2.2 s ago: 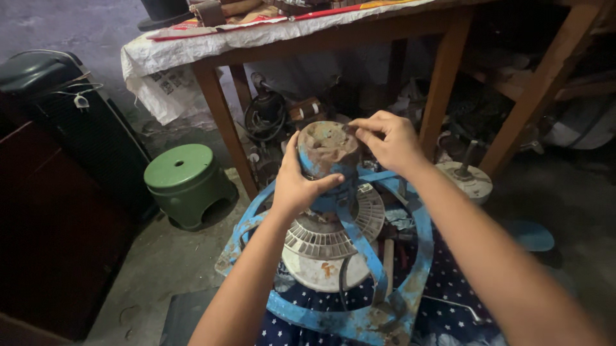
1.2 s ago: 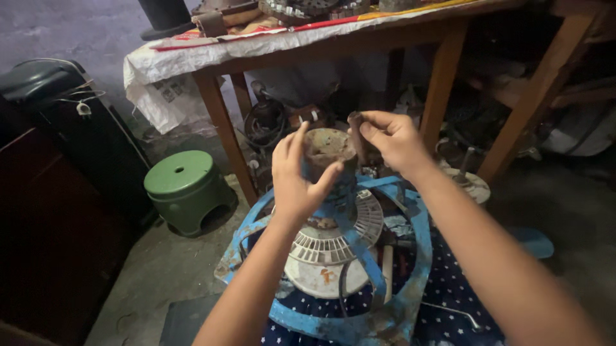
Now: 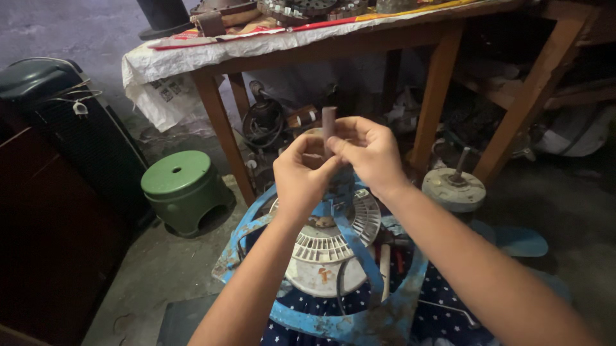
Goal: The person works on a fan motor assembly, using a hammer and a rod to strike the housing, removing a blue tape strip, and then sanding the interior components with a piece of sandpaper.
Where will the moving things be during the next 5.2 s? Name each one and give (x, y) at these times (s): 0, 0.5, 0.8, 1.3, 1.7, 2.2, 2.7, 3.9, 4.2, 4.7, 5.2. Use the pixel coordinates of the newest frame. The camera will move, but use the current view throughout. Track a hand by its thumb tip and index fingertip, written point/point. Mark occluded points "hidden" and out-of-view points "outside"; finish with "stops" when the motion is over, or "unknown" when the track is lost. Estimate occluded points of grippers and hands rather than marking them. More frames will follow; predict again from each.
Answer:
piece of reddish-brown sandpaper: (329, 130) (335, 128) (340, 131) (357, 138) (355, 143) (347, 146) (347, 144) (345, 129) (348, 153) (342, 150) (357, 141)
left hand: (341, 156)/(329, 146) (330, 155)/(330, 147) (327, 153)/(326, 151) (335, 148)/(335, 144) (343, 186)/(306, 130) (339, 186)/(306, 138) (340, 183)/(307, 136) (341, 185)/(307, 137) (339, 184)/(305, 134) (329, 179)/(307, 137) (336, 172)/(307, 140)
right hand: (332, 140)/(330, 126) (337, 140)/(334, 127) (340, 140)/(337, 127) (356, 134)/(358, 116) (344, 146)/(345, 137) (342, 152)/(338, 143) (349, 148)/(346, 141) (348, 135)/(337, 136) (336, 163)/(345, 136) (323, 178)/(349, 141) (365, 136)/(353, 134)

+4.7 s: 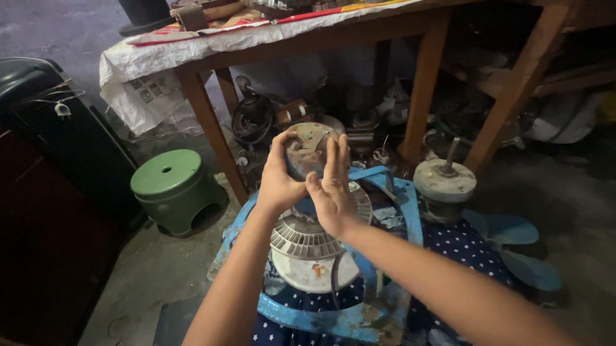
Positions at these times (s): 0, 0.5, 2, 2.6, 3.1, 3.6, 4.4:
piece of reddish-brown sandpaper: (329, 146) (346, 136) (316, 166) (326, 151) (333, 139) (304, 153) (329, 140)
left hand: (318, 175)/(294, 133) (323, 168)/(293, 137) (317, 170)/(292, 134) (316, 176)/(280, 129) (328, 177)/(291, 137) stops
right hand: (311, 175)/(336, 137) (353, 131)/(342, 129) (321, 169)/(316, 161) (309, 178)/(302, 172) (331, 137)/(328, 132) (301, 156)/(299, 147) (326, 138)/(323, 133)

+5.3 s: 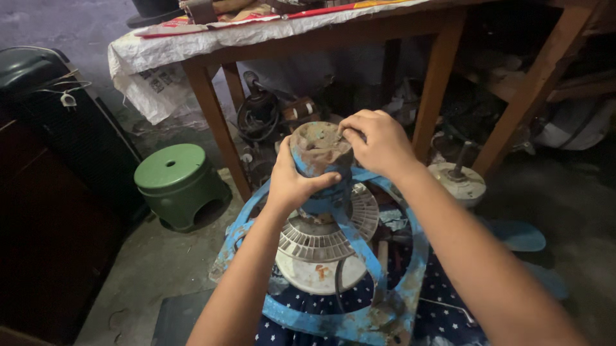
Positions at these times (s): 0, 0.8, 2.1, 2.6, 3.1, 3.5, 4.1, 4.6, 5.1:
piece of reddish-brown sandpaper: (346, 136) hidden (353, 140) (349, 130) (352, 148) (347, 126) (346, 150) (344, 150) (352, 127)
right hand: (346, 132)/(342, 130) (322, 151)/(319, 147) (357, 145)/(352, 140) (356, 129)/(348, 126) (355, 154)/(351, 147) (351, 125)/(345, 124) (350, 155)/(348, 149) (334, 179)/(346, 143) (346, 127)/(347, 118)

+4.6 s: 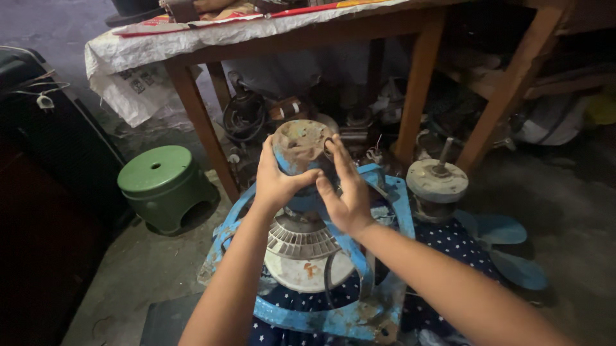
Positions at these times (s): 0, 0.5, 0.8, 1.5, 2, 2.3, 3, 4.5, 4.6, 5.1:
piece of reddish-brown sandpaper: (329, 147) (337, 125) (335, 125) (339, 138) (330, 134) (333, 126) (342, 170) (309, 132) (299, 122) (306, 165)
left hand: (318, 173)/(283, 133) (320, 176)/(282, 132) (320, 177)/(282, 134) (320, 176)/(282, 133) (321, 175)/(282, 134) (321, 176)/(284, 135) (322, 176)/(283, 134) (311, 147)/(307, 128) (295, 149)/(298, 130) (294, 186)/(312, 170)
right hand: (320, 176)/(331, 141) (331, 125)/(332, 116) (335, 123)/(333, 131) (341, 123)/(339, 121) (329, 133)/(331, 126) (335, 130)/(339, 125) (341, 151)/(336, 151) (326, 122)/(326, 124) (328, 126)/(332, 124) (334, 126)/(315, 122)

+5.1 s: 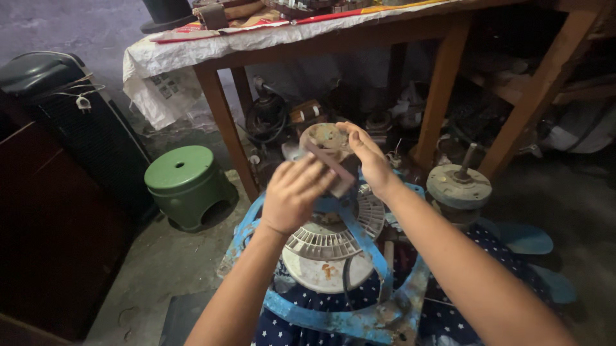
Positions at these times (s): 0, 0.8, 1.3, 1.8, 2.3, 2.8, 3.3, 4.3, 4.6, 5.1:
piece of reddish-brown sandpaper: (328, 167) (331, 166) (301, 135) (299, 137) (308, 137) (286, 121) (291, 132) (305, 148) stops
left hand: (316, 187)/(334, 172) (332, 186)/(339, 179) (304, 146)/(301, 153) (300, 151)/(296, 147) (302, 159)/(300, 124) (330, 181)/(297, 124) (291, 139)/(292, 142) (311, 156)/(293, 137) (310, 157)/(296, 132) (317, 154)/(294, 129)
right hand: (357, 130)/(338, 126) (354, 135)/(335, 140) (354, 133)/(338, 144) (348, 134)/(336, 146) (344, 139)/(340, 145) (339, 139)/(337, 143) (336, 141)/(337, 147) (338, 141)/(338, 146) (338, 141)/(339, 144) (333, 163)/(341, 139)

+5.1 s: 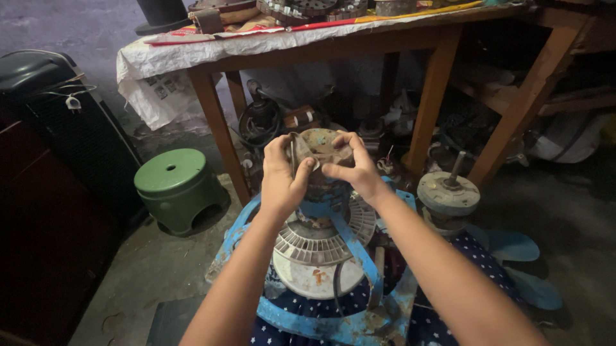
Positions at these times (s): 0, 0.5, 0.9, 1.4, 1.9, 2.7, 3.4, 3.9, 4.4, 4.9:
piece of reddish-brown sandpaper: (299, 154) (298, 146) (310, 149) (292, 131) (314, 152) (318, 154) (314, 144) (289, 141) (291, 138) (284, 134)
left hand: (310, 160)/(287, 135) (318, 150)/(285, 128) (325, 175)/(328, 147) (296, 142)/(296, 127) (316, 173)/(325, 153) (323, 181)/(331, 164) (333, 177)/(337, 155) (317, 161)/(318, 148) (310, 149)/(309, 147) (312, 150)/(309, 144)
right hand: (326, 169)/(334, 145) (323, 179)/(336, 144) (326, 178)/(336, 145) (322, 183)/(333, 148) (323, 184)/(334, 130) (323, 185)/(336, 128) (324, 179)/(336, 130) (321, 184)/(335, 127) stops

